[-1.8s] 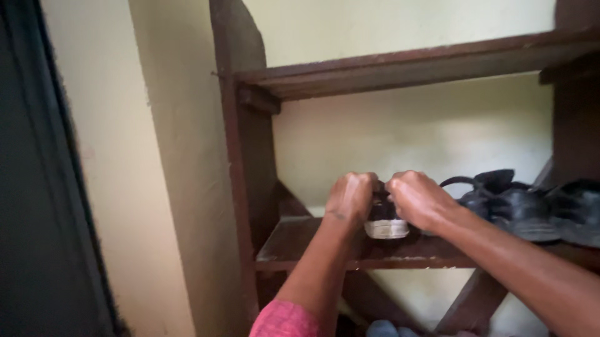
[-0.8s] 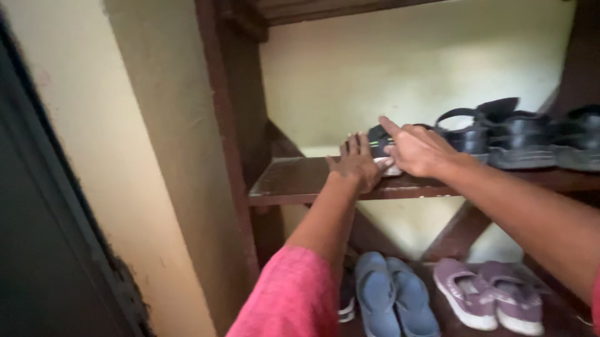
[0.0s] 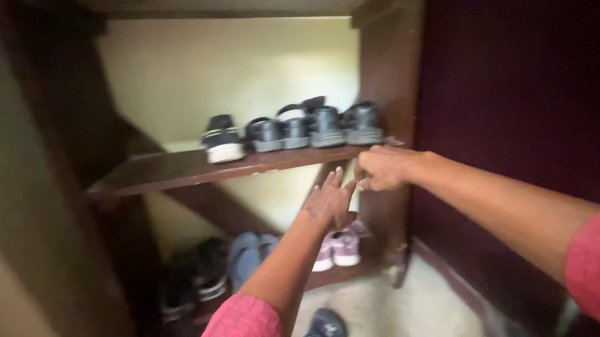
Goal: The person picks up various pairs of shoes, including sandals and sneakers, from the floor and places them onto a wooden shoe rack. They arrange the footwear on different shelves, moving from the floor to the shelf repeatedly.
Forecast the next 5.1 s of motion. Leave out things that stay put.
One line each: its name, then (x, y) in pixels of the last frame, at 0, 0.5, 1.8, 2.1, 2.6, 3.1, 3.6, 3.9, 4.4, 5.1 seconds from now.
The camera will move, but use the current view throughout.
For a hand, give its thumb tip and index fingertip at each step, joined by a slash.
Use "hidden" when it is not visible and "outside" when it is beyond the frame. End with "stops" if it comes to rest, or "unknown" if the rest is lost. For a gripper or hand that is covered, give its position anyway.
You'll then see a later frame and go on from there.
black sneaker with green stripes and black-banded sole: hidden hidden outside outside outside (463, 277) (327, 133) (162, 85) (62, 105) (99, 137)
left hand: (356, 219)/(352, 177) (484, 250)/(466, 228) outside outside outside (431, 229)/(424, 218) (310, 95)/(312, 88) (165, 63)/(168, 53) (62, 78)/(69, 69) (89, 114)/(92, 112)
right hand: (362, 189)/(360, 180) (494, 222)/(494, 216) outside outside outside (482, 260)/(451, 239) (364, 116)/(363, 113) (220, 56)/(207, 46) (120, 82)/(109, 63) (131, 115)/(142, 109)

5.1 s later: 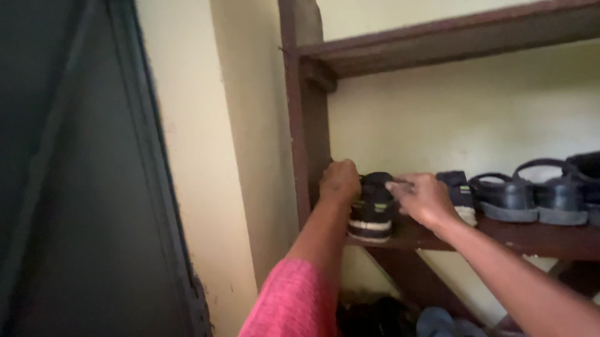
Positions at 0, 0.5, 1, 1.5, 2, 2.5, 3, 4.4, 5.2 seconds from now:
black sneaker with green stripes and white sole: (455, 198) (455, 198) (428, 208) (438, 209) (436, 209) (435, 208) (438, 209) stops
black sneaker with green stripes and black-banded sole: (372, 208) (371, 210) (397, 207) (392, 207) (390, 207) (393, 206) (397, 208) (389, 206) (395, 210)
left hand: (351, 182)/(351, 180) (391, 178)/(355, 167) (411, 215)/(373, 178) (404, 210)/(379, 184) (397, 209)/(376, 182) (409, 219)/(371, 185) (412, 222)/(376, 188) (402, 218)/(362, 189) (414, 248)/(364, 216)
right hand: (389, 189)/(394, 182) (406, 212)/(418, 167) (429, 214)/(421, 188) (424, 215)/(428, 180) (423, 233)/(435, 170) (421, 233)/(451, 180) (423, 234)/(451, 180) (456, 236)/(492, 186) (478, 243)/(499, 200)

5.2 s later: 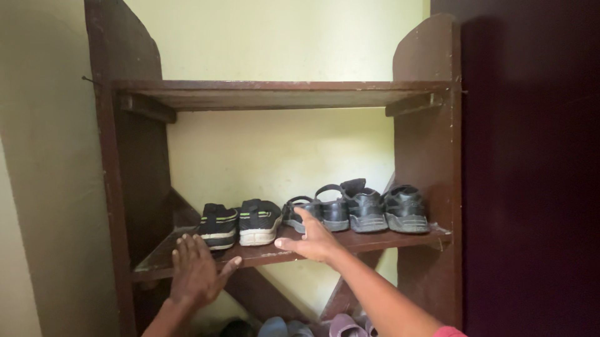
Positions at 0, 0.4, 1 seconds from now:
left hand: (239, 257)/(194, 234) (286, 248)/(251, 208) (355, 255)/(328, 204)
right hand: (280, 243)/(299, 206) (296, 238)/(312, 207) (333, 224)/(341, 215)

